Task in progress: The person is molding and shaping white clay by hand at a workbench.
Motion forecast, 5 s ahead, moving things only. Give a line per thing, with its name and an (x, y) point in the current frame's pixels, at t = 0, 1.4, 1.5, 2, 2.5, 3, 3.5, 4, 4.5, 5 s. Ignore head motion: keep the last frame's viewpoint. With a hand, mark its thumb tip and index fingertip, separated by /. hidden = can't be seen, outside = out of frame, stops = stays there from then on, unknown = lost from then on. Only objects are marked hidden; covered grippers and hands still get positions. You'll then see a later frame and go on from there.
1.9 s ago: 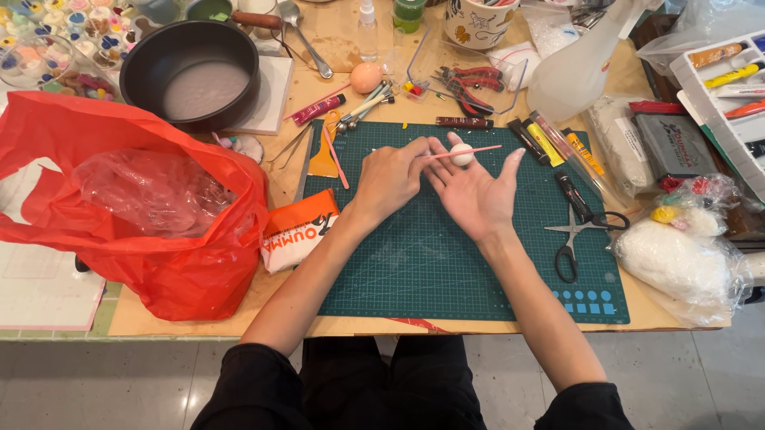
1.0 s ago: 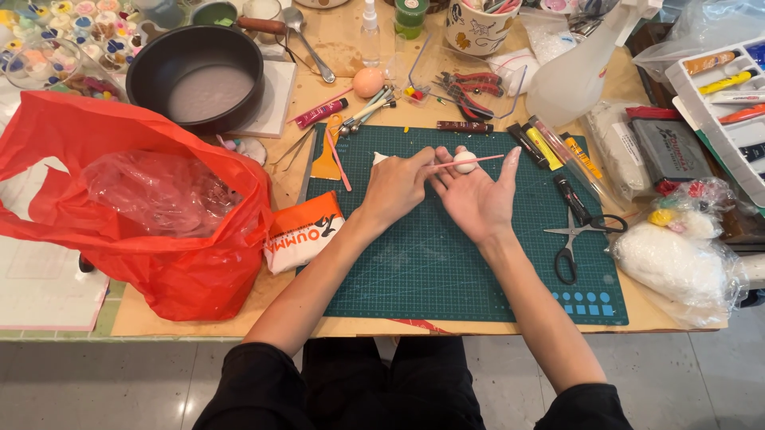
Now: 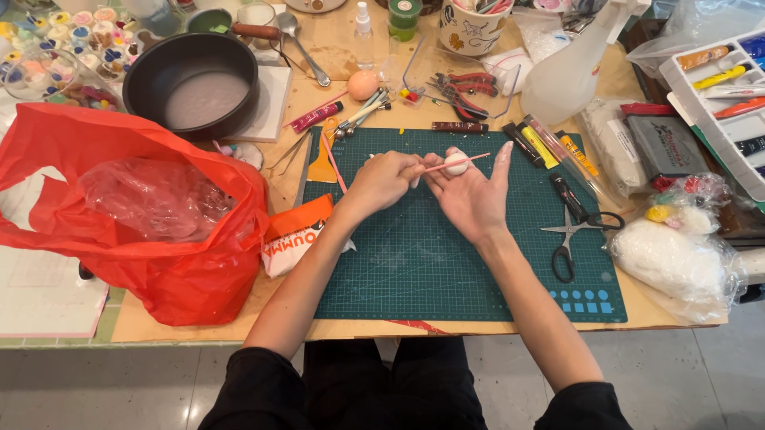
thin pink sculpting stick: (457, 162) (440, 219) stops
white clay ball: (455, 162) (448, 155) (440, 156) (430, 155) (428, 157) (425, 162) (426, 164) (434, 157) stops
left hand: (422, 169)/(412, 183) (448, 166)/(434, 133) (446, 168)/(437, 143) (429, 158)/(434, 144) (422, 154)/(428, 145) (420, 156)/(428, 152) (421, 154)/(427, 148) (431, 159)/(432, 148) stops
right hand: (515, 144)/(451, 155) (464, 152)/(449, 138) (456, 154)/(440, 139) (439, 163)/(434, 142) (430, 173)/(435, 141) (423, 178)/(431, 148) (421, 177)/(430, 149) (441, 162)/(437, 142) stops

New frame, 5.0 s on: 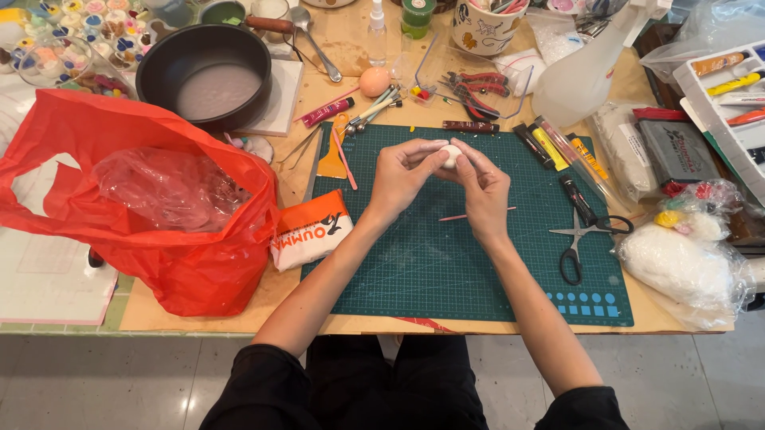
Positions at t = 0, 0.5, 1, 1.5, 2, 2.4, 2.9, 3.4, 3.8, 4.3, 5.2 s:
left hand: (443, 154)/(448, 143) (453, 169)/(453, 144) (451, 174)/(449, 139) (454, 174)/(451, 145) (454, 174)/(450, 148) (457, 175)/(454, 144) (452, 173)/(454, 146) (459, 171)/(449, 143) (446, 158)/(450, 139) stops
right hand: (458, 158)/(451, 141) (461, 158)/(450, 140) (459, 159)/(446, 145) (473, 154)/(450, 143) (464, 158)/(447, 148) (469, 155)/(449, 145) (463, 158)/(449, 148) (483, 146)/(452, 133) (469, 151)/(454, 147) stops

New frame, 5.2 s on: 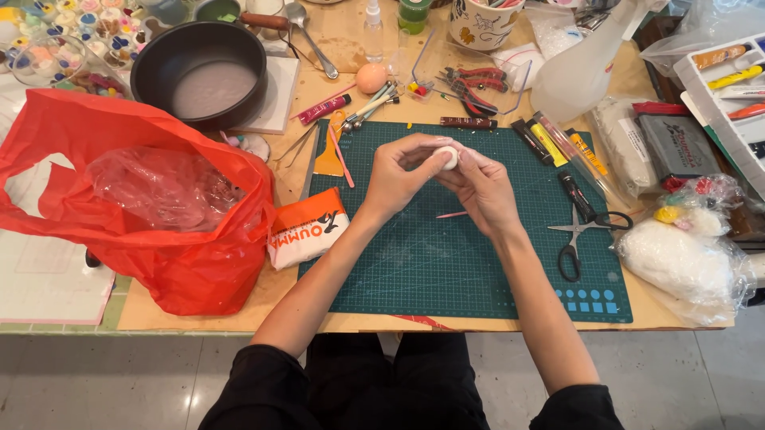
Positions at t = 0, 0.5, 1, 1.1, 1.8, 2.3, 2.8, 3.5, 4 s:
left hand: (445, 156)/(450, 143) (448, 160)/(449, 147) (441, 161)/(451, 145) (442, 160)/(450, 143) (442, 159)/(450, 143) (444, 164)/(449, 131) (451, 181)/(455, 142) stops

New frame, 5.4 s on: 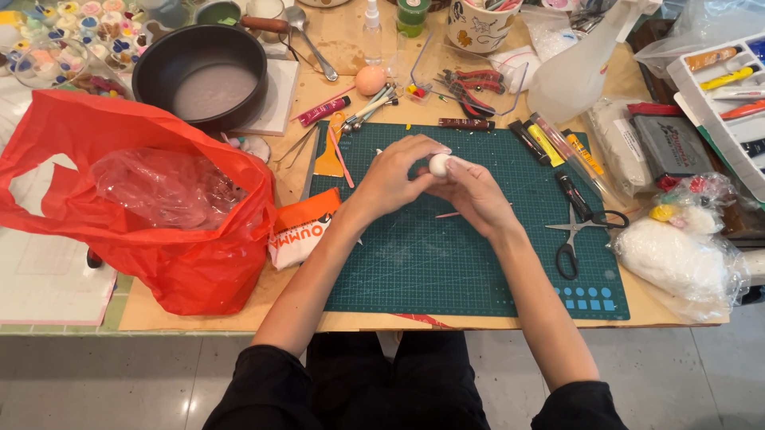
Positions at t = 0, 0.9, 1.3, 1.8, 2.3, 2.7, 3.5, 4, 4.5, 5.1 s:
white clay ball: (440, 165) (449, 160) (446, 159) (445, 166) (441, 169) (448, 153) (434, 163) (440, 169) (442, 178) (443, 180)
left hand: (439, 176)/(444, 151) (445, 175)/(450, 140) (444, 175)/(447, 142) (445, 181)/(450, 151) (452, 181)/(446, 150) (447, 171)/(444, 135) (437, 160)/(428, 154) (400, 142)/(391, 136) (396, 170)/(393, 152) (387, 150)/(386, 146)
right hand: (451, 161)/(429, 161) (465, 161)/(440, 153) (468, 154)/(440, 154) (467, 154)/(442, 160) (460, 163)/(428, 170) (464, 158)/(433, 150) (441, 168)/(430, 142) (436, 186)/(442, 160) (438, 197)/(442, 173) (440, 202)/(441, 172)

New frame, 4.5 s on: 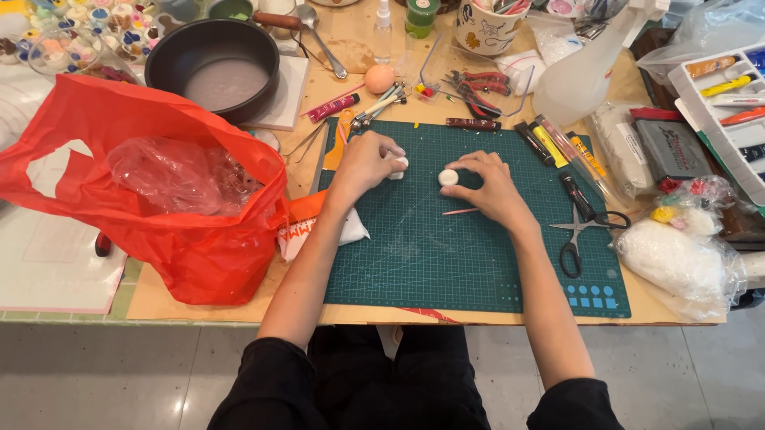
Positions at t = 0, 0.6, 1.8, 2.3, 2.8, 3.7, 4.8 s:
irregular white clay lump: (397, 166) (390, 159) (417, 141) (418, 141) (440, 148) (443, 152) (362, 188)
left hand: (403, 168)/(400, 151) (394, 149)/(394, 145) (424, 142)/(423, 120) (408, 110)/(424, 113) (431, 153)/(438, 138) (441, 143)/(436, 142) (386, 115)/(397, 119)
right hand: (444, 196)/(448, 172) (446, 201)/(447, 171) (437, 128)/(417, 146) (436, 132)/(409, 146) (452, 122)/(431, 144) (449, 135)/(440, 149) (373, 204)/(377, 167)

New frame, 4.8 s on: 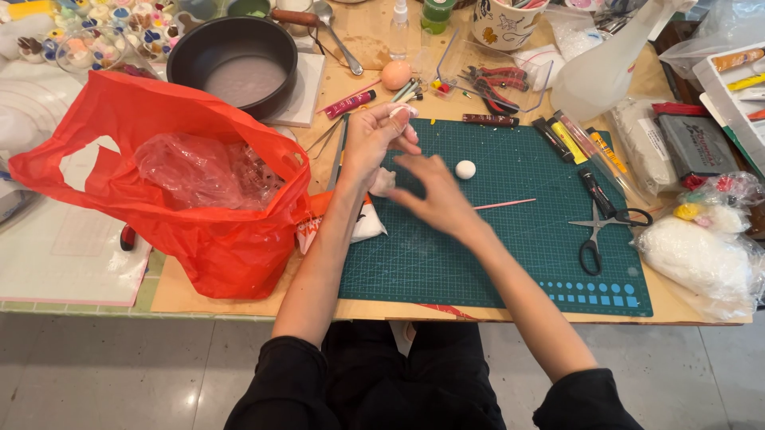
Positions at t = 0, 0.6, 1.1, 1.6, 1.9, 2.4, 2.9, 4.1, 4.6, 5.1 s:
irregular white clay lump: (382, 183) (373, 184) (373, 184) (373, 184) (380, 186) (422, 161) (432, 167) (374, 181) stops
small white clay piece: (403, 111) (470, 138) (447, 148) (457, 158) (448, 158) hidden hidden (467, 165) (433, 133) (443, 147)
left hand: (405, 111)/(416, 115) (461, 144)/(469, 152) (448, 147)/(447, 141) (458, 150)/(462, 139) (398, 167)/(374, 163) (423, 176)/(416, 155) (432, 183)/(424, 158) (474, 179)/(470, 148) (436, 136)/(440, 138) (432, 136)/(459, 144)
right hand: (391, 200)/(396, 163) (465, 141)/(461, 134) (462, 150)/(436, 156) (465, 154)/(447, 154) (453, 161)/(440, 161) (436, 165)/(425, 155) (439, 170)/(435, 169) (472, 155)/(462, 132) (479, 150)/(451, 138) (456, 160)/(458, 127)

